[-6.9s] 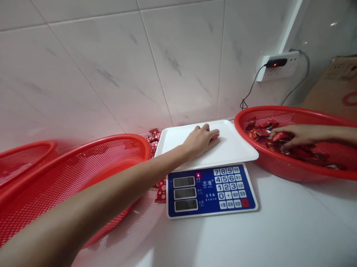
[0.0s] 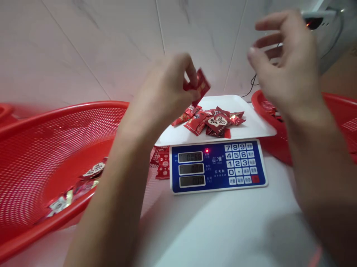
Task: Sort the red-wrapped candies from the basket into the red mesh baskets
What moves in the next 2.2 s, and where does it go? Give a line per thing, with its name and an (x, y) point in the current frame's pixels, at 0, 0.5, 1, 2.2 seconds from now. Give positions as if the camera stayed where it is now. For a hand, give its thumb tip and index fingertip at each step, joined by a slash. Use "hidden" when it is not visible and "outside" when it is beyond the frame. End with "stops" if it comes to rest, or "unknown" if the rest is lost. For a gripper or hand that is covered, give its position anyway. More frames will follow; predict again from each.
handful of red-wrapped candies: hidden (284, 115) (293, 112) (233, 75)
right hand: (252, 55)/(251, 30) (271, 133)/(265, 118) (287, 118)/(279, 116) (214, 87)/(217, 68)

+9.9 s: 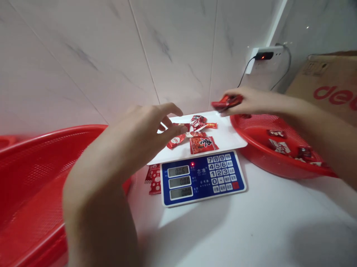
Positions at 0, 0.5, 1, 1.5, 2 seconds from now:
handful of red-wrapped candies: (226, 103) (255, 94) (262, 90) (191, 136) (191, 136)
left hand: (185, 127)/(182, 121) (178, 127)/(178, 119) (183, 132)/(182, 123) (189, 133)/(186, 127) (190, 134)/(186, 126)
right hand: (218, 116)/(223, 111) (238, 88)/(238, 76) (247, 87)/(242, 65) (192, 126)/(191, 99) (211, 110)/(214, 77)

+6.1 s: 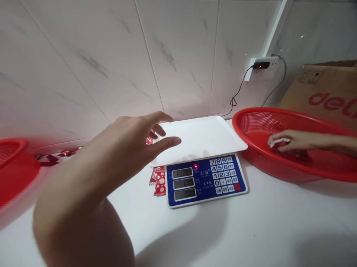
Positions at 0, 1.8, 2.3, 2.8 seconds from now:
handful of red and white candies: (281, 142) (203, 141) stops
red and gold wrapped candies: hidden hidden (261, 136) (206, 120)
left hand: (179, 139)/(172, 129) (178, 150)/(176, 129) (172, 144)/(165, 126) (178, 151)/(176, 131)

